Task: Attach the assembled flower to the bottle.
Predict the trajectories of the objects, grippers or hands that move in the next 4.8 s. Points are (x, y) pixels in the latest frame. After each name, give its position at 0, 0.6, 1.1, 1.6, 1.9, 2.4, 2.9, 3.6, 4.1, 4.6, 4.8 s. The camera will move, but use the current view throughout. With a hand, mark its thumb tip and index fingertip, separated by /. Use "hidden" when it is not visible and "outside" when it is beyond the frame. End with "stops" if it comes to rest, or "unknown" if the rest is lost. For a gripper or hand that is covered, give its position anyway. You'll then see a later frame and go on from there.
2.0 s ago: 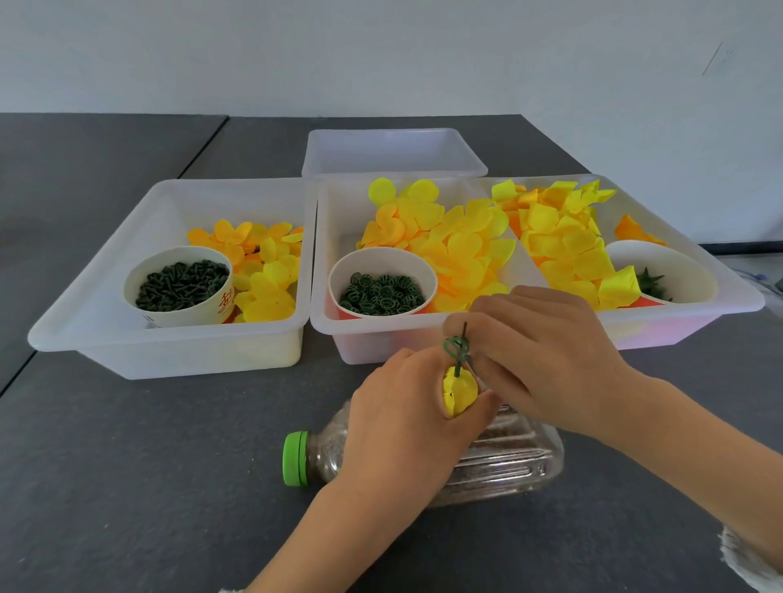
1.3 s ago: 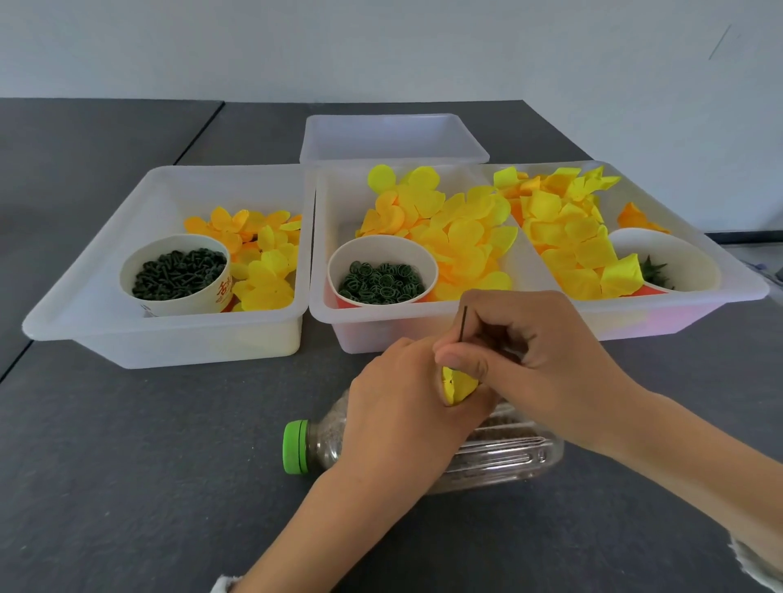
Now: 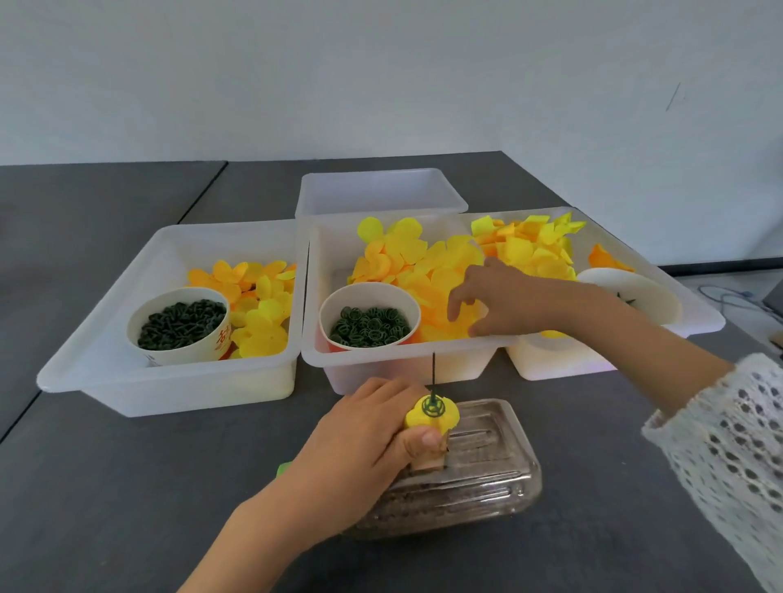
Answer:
yellow rounded petal layer: hidden (456, 297) (458, 240) (440, 354) (425, 344) (427, 360) (431, 412) (425, 431) stops
yellow rounded petal layer: hidden hidden hidden hidden hidden hidden hidden (450, 302) (444, 172) (411, 334) (418, 339)
left hand: (443, 421)/(446, 412) (357, 313)/(385, 311) (382, 260)/(382, 250) (367, 304)/(391, 374) (396, 338)/(400, 373) (379, 361)/(392, 389) (396, 397)/(379, 451) (365, 309)/(380, 341) (337, 277)/(387, 321) (403, 361)/(402, 378) (390, 340)/(407, 353)
right hand: (465, 328)/(445, 318) (457, 283)/(458, 296) (474, 206)/(465, 229) (471, 313)/(431, 336) (462, 306)/(445, 356) (482, 343)/(475, 379) (466, 381)/(465, 417) (456, 301)/(463, 274) (471, 189)/(489, 201) (452, 305)/(472, 277) (481, 259)/(453, 321)

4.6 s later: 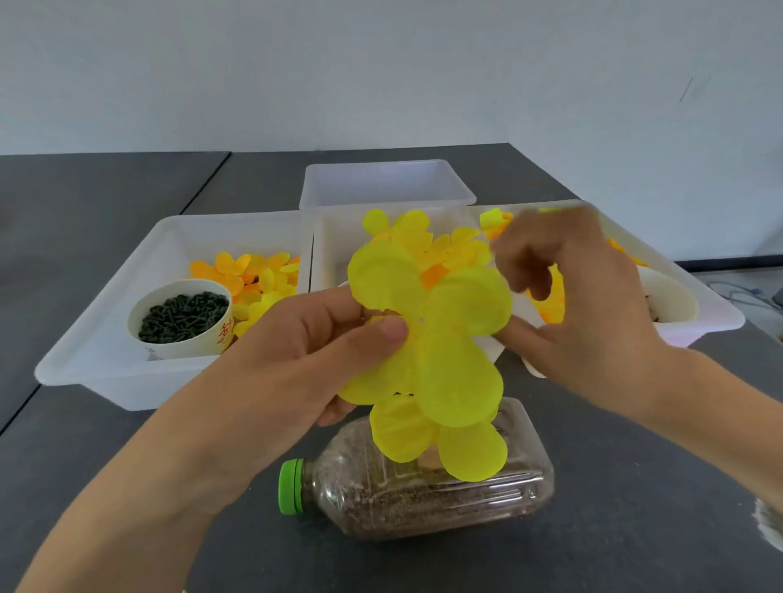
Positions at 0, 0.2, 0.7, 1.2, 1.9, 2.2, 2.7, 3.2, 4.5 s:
yellow rounded petal layer: (426, 330) (430, 335) (448, 362) (459, 337) (448, 394) (445, 409) stops
yellow pointed petal layer: hidden hidden hidden hidden hidden hidden (580, 305) (580, 305) (452, 299)
left hand: (418, 359)/(414, 376) (402, 335)/(418, 349) (395, 330)/(408, 302) (395, 316)/(408, 285) (400, 353)/(402, 318) (405, 378)/(403, 347) (361, 330)/(377, 324) (322, 317)/(358, 302) (356, 262)/(400, 338)
right hand: (466, 299)/(489, 269) (497, 250)/(465, 316) (509, 372)/(540, 416) (539, 364)/(564, 405) (515, 396)/(554, 434) (496, 415)/(531, 451) (535, 383)/(540, 442) (646, 276)/(646, 280) (564, 297)/(532, 330)

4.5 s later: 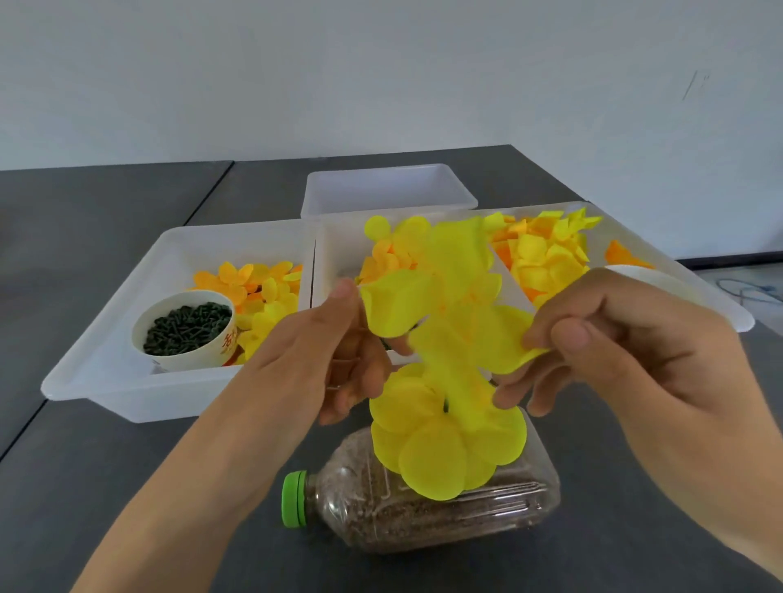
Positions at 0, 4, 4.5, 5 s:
yellow pointed petal layer: (450, 312) (446, 374) (446, 396) (443, 415)
left hand: (352, 278)/(398, 353) (423, 278)/(425, 340) (427, 297)/(395, 346) (438, 333)/(392, 369)

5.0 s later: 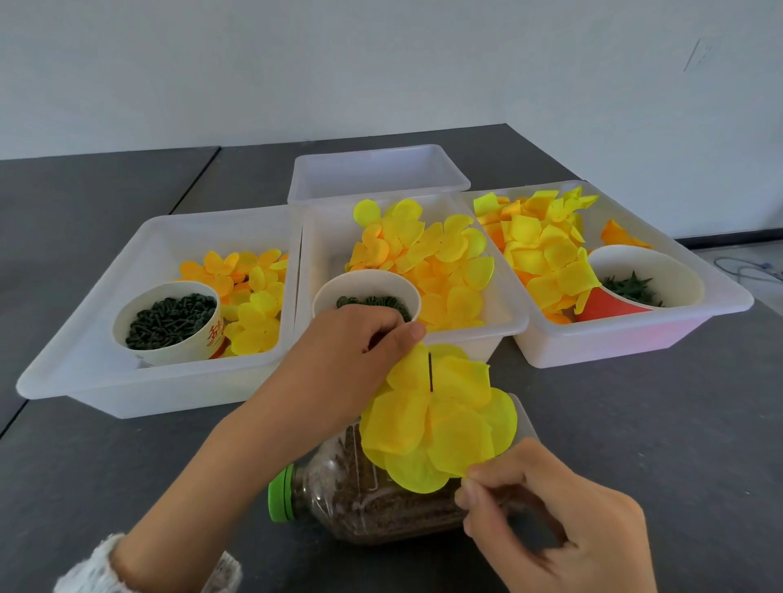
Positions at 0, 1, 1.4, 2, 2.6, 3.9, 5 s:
yellow pointed petal layer: (431, 406) (437, 405) (438, 409) (434, 413) (431, 409) (428, 425) (428, 425)
yellow pointed petal layer: (559, 274) (559, 274) (559, 274) (559, 274) (559, 274) (549, 229) (440, 339)
left hand: (425, 320)/(378, 359) (431, 351)/(412, 365) (428, 364)/(430, 326) (435, 373)/(434, 319) (388, 329)/(413, 327) (342, 300)/(382, 296) (384, 328)/(403, 376)
right hand: (452, 496)/(462, 503) (486, 483)/(506, 482) (496, 453)/(506, 455) (484, 450)/(543, 480) (488, 463)/(513, 483) (577, 214)/(607, 235) (483, 300)/(500, 358)

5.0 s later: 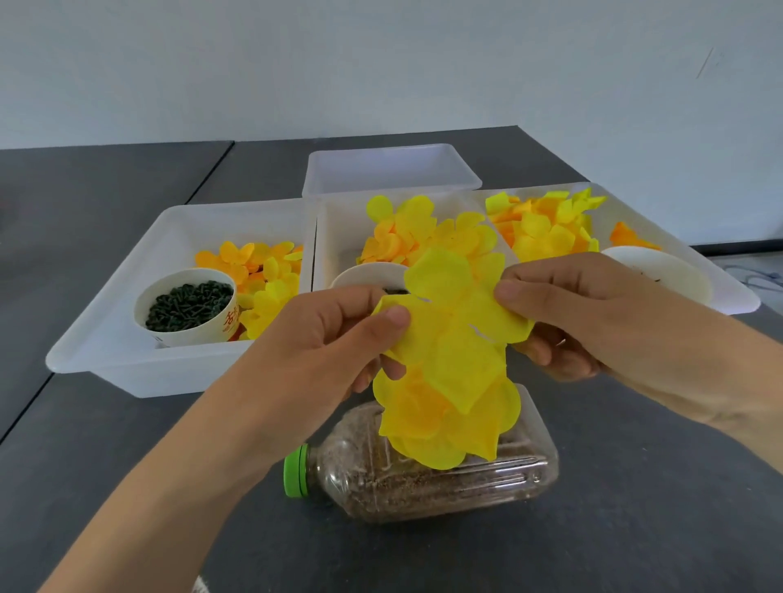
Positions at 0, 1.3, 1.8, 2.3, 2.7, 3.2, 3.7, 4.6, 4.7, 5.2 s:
yellow pointed petal layer: (455, 324) hidden (623, 482) (601, 458) (600, 443) (612, 469) (649, 420) (441, 349) (445, 332) (451, 340)
left hand: (407, 306)/(423, 353) (353, 381)/(353, 446) (392, 446)/(417, 477) (388, 437)/(414, 472) (387, 433)/(409, 472) (398, 442)/(418, 480) (297, 382)/(313, 426) (404, 292)/(409, 354) (403, 261)/(393, 348) (389, 309)/(364, 391)

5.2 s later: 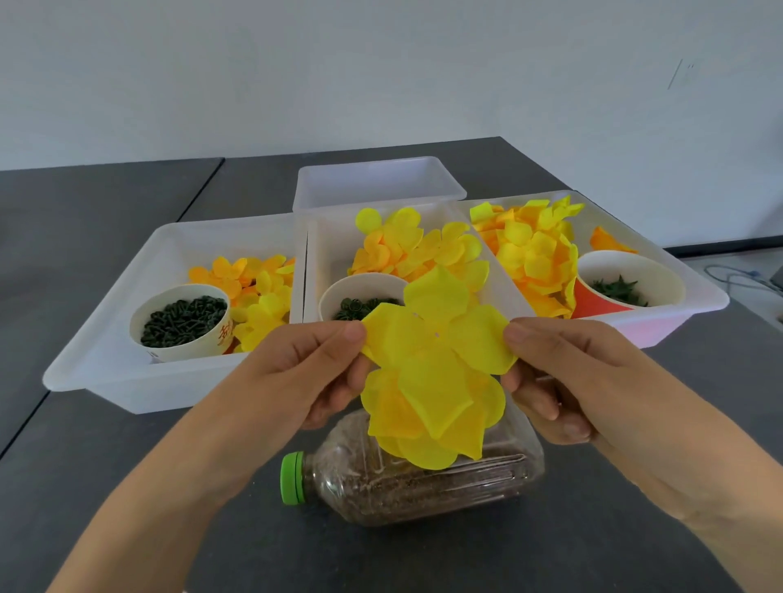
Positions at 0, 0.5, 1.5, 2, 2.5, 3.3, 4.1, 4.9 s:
yellow pointed petal layer: (437, 345) (432, 350) (432, 340) (431, 339) (432, 347) (433, 389) stops
left hand: (377, 317)/(355, 396) (345, 286)/(366, 385) (360, 316)/(347, 375) (356, 308)/(342, 372) (364, 317)/(351, 377) (382, 366)/(357, 414) (362, 318)/(359, 344) (471, 414)/(448, 347)
right hand: (504, 337)/(506, 400) (497, 340)/(503, 401) (507, 326)/(504, 393) (478, 322)/(512, 394) (504, 326)/(505, 391) (484, 383)/(496, 440) (575, 281)/(578, 327) (523, 253)/(526, 228)

